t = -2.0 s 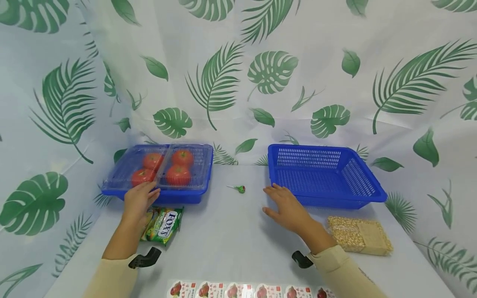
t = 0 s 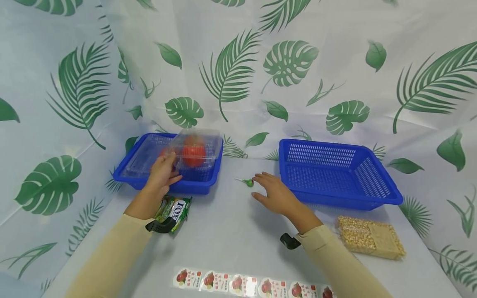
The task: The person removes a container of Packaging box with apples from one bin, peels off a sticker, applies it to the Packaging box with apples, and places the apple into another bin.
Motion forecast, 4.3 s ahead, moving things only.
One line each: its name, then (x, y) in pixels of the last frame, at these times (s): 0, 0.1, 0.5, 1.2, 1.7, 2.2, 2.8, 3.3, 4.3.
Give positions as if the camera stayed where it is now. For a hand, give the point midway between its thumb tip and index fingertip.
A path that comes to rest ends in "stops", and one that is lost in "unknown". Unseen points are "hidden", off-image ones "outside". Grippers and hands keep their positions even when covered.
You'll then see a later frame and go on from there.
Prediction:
clear plastic box with two apples: (196, 150) (196, 151) (196, 150) (198, 152) (205, 170) (216, 186) (227, 200) (236, 215) (251, 220)
left hand: (181, 154) (180, 151) (179, 153) (175, 161) (179, 170) (183, 179) (193, 188) (210, 194) (231, 194)
right hand: (260, 186) (256, 183) (247, 168) (252, 150) (264, 151) (267, 168) (274, 189) (281, 209) (295, 217)

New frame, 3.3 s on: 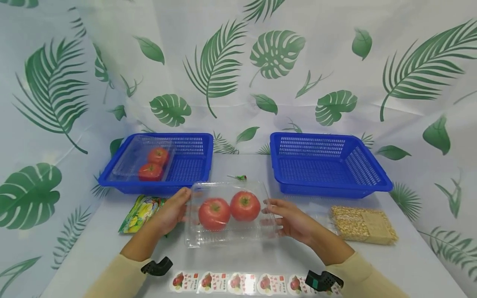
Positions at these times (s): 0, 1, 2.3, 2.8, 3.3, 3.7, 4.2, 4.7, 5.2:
clear plastic box with two apples: (230, 214) (245, 217) stops
single apple label sticker: (185, 281) (185, 281) (185, 281) (185, 281) (185, 281) (185, 281) (185, 281) (185, 281) (190, 271)
left hand: (202, 193) (223, 193) (225, 193) (223, 191) (222, 190) (217, 194) (213, 222) (197, 267) (195, 267)
right hand: (274, 204) (289, 212) (287, 212) (286, 208) stops

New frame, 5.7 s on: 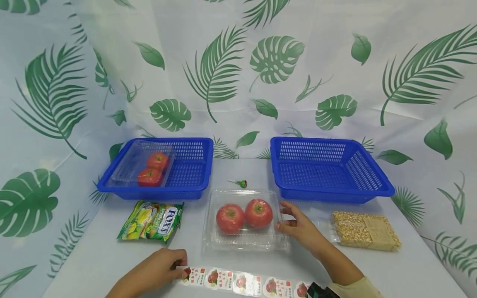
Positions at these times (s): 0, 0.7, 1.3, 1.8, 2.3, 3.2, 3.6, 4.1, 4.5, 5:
clear plastic box with two apples: (245, 219) (238, 219) (241, 215) (243, 213) (244, 207) stops
strip of fruit stickers: (262, 286) (269, 286) (273, 287) (275, 287) (276, 287) (276, 267) (272, 259) (268, 266) (267, 268) (283, 263)
single apple label sticker: (194, 276) (199, 272) (206, 272) (208, 271) (211, 274) (238, 234) (235, 227) (236, 231) (240, 235) (254, 230)
left hand: (194, 272) (206, 263) (214, 251) (216, 251) (215, 267) (245, 225) (241, 215) (244, 216) (247, 219) (248, 233)
right hand: (285, 212) (283, 216) (283, 211) (284, 207) (284, 206) (254, 221) (257, 223) (253, 227) (253, 226) (260, 218)

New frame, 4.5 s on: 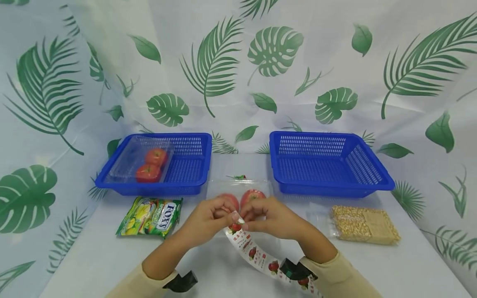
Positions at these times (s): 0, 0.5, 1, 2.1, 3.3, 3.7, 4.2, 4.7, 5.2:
strip of fruit stickers: (265, 263) (280, 258) (275, 258) (268, 262) (268, 265) (267, 264) (268, 266) stops
single apple label sticker: (237, 231) (251, 226) (244, 223) (244, 225) (243, 226) (242, 225) (243, 225) (247, 233) (247, 232)
left hand: (245, 215) (246, 229) (247, 229) (248, 231) (247, 232) (246, 233) (247, 231) (237, 242) (218, 261)
right hand: (251, 222) (258, 214) (252, 222) (253, 222) (253, 231) (256, 232) (258, 229) (262, 232) (258, 228)

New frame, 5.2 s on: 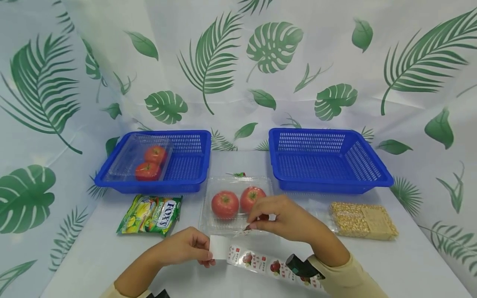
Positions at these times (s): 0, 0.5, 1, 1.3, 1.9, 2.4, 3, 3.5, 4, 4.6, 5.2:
strip of fruit stickers: (267, 265) (265, 265) (259, 281) stops
single apple label sticker: (247, 231) (247, 217) (248, 208) (251, 206) (252, 203) (253, 206) (243, 197) stops
left hand: (218, 259) (201, 268) (179, 279) (174, 287) (198, 238) (213, 204) (212, 208) (229, 204) (243, 211) (246, 213) (246, 214)
right hand: (258, 227) (259, 208) (257, 199) (258, 197) (261, 192) (260, 196) (251, 186) (249, 186) (248, 185) (247, 186) (245, 187)

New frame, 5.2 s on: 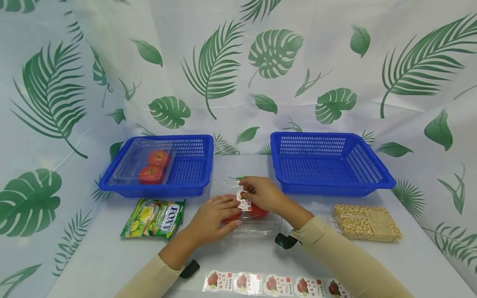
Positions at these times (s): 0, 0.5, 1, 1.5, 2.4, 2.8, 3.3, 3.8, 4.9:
left hand: (249, 216) (250, 216) (249, 217) (249, 216) (252, 207) (253, 211) (247, 218) (240, 215) (220, 201)
right hand: (248, 190) (249, 190) (250, 190) (252, 192) (259, 215) (261, 211) (260, 216) (266, 217) (284, 207)

